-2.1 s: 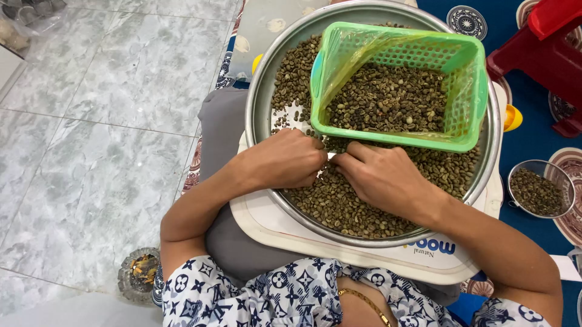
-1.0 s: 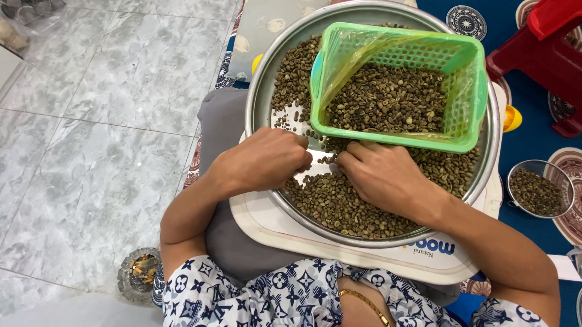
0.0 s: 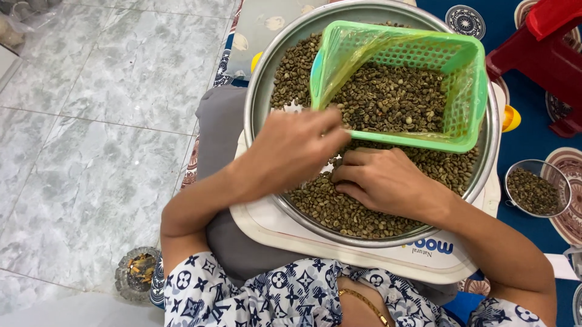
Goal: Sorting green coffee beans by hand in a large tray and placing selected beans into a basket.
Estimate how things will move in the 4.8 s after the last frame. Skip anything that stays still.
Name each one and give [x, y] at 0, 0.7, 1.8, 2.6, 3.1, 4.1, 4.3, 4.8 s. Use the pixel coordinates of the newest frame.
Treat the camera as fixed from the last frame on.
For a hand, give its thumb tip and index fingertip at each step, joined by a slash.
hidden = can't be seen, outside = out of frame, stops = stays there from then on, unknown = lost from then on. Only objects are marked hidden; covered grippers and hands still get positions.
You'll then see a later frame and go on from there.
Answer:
left hand: [343, 139]/[338, 137] [297, 137]/[308, 141] [307, 183]/[305, 189] [307, 193]/[311, 193] [305, 176]/[302, 175] [307, 180]/[306, 187] [309, 184]/[308, 187] [343, 134]/[339, 132]
right hand: [338, 187]/[336, 179] [360, 160]/[353, 154] [343, 176]/[337, 176] [354, 164]/[346, 165] [340, 186]/[337, 184] [337, 195]/[333, 193] [345, 189]/[340, 185] [338, 178]/[342, 177]

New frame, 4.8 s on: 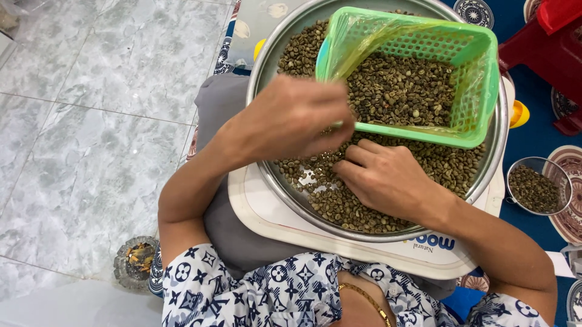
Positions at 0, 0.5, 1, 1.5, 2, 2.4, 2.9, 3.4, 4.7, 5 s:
left hand: [350, 128]/[345, 125] [304, 151]/[313, 152] [306, 153]/[307, 158] [297, 145]/[294, 150] [310, 151]/[308, 149] [343, 119]/[340, 115] [308, 162]/[306, 164] [317, 169]/[314, 165] [306, 150]/[304, 160] [308, 151]/[306, 160]
right hand: [342, 173]/[345, 171] [336, 180]/[336, 176] [336, 168]/[337, 167] [320, 171]/[321, 167] [334, 175]/[335, 168] [338, 174]/[336, 166] [337, 177]/[339, 174] [340, 174]/[341, 169] [347, 175]/[337, 177] [350, 176]/[345, 176]

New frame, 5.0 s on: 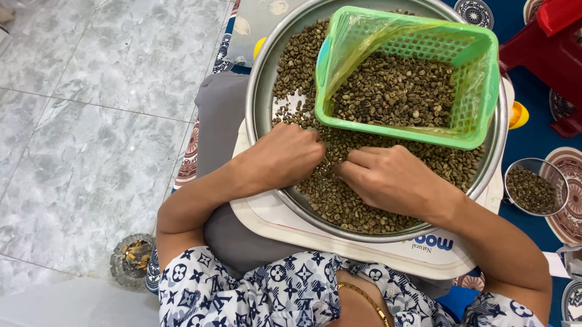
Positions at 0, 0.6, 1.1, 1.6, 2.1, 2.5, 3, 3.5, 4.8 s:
left hand: [308, 150]/[306, 159] [344, 106]/[338, 114] [276, 123]/[273, 135] [285, 126]/[276, 140] [297, 137]/[293, 143] [295, 139]/[288, 147] [288, 138]/[287, 144] [283, 149]/[286, 158] [286, 148]/[284, 160]
right hand: [350, 176]/[345, 176] [347, 173]/[354, 179] [371, 137]/[373, 136] [356, 156]/[351, 153] [350, 166]/[348, 166] [333, 176]/[324, 173] [336, 176]/[336, 176] [341, 170]/[343, 170] [342, 164]/[340, 157]

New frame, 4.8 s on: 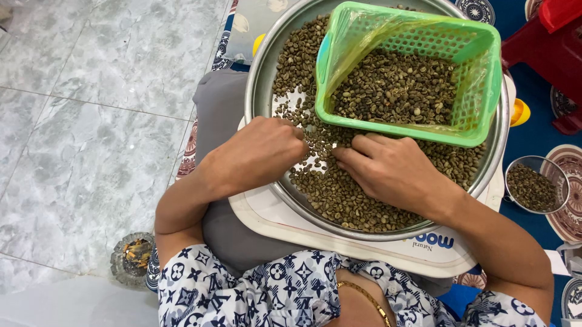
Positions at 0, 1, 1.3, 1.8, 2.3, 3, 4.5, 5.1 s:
left hand: [286, 147]/[284, 159] [304, 150]/[297, 154] [361, 96]/[354, 101] [303, 161]/[300, 170] [293, 164]/[291, 166] [291, 166]/[288, 164] [315, 170]/[315, 177] [313, 148]/[320, 146]
right hand: [343, 163]/[341, 156] [327, 187]/[328, 183] [332, 182]/[331, 172] [338, 177]/[338, 170] [341, 175]/[343, 172] [340, 174]/[340, 172] [361, 163]/[344, 153] [354, 173]/[351, 171]

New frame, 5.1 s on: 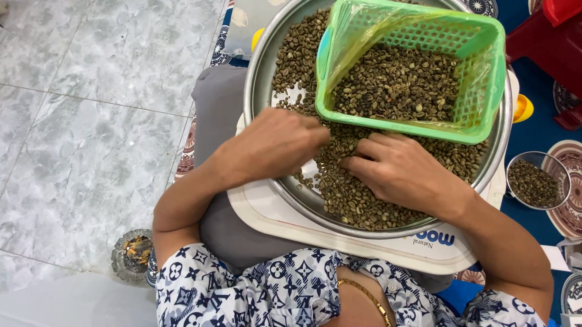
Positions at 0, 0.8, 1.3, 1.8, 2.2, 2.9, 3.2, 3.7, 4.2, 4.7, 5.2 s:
left hand: [313, 145]/[319, 143] [322, 167]/[328, 169] [322, 166]/[326, 165] [331, 169]/[332, 172] [328, 159]/[325, 169] [318, 153]/[320, 156] [357, 91]/[356, 97] [326, 156]/[325, 151] [314, 159]/[317, 167] [306, 181]/[307, 183] [309, 174]/[309, 176]
right hand: [355, 170]/[352, 168] [349, 173]/[349, 171] [350, 176]/[350, 176] [355, 162]/[360, 160] [351, 176]/[354, 179] [348, 174]/[348, 175] [349, 173]/[347, 170] [349, 171]/[350, 171] [351, 178]/[349, 181] [348, 185]/[349, 176] [370, 158]/[363, 155]

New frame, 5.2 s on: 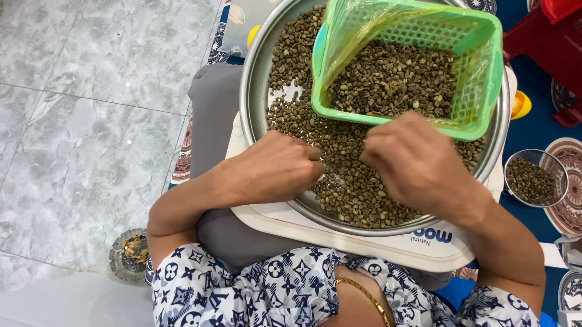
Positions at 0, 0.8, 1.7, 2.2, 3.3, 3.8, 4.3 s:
left hand: [307, 173]/[308, 175] [330, 155]/[330, 163] [321, 154]/[327, 157] [327, 147]/[326, 147] [318, 145]/[327, 149] [300, 146]/[312, 145] [321, 153]/[327, 155]
right hand: [368, 157]/[361, 153] [353, 171]/[353, 171] [345, 176]/[347, 175] [362, 144]/[363, 144] [368, 170]/[363, 160] [360, 208]/[362, 182] [358, 181]/[350, 151]

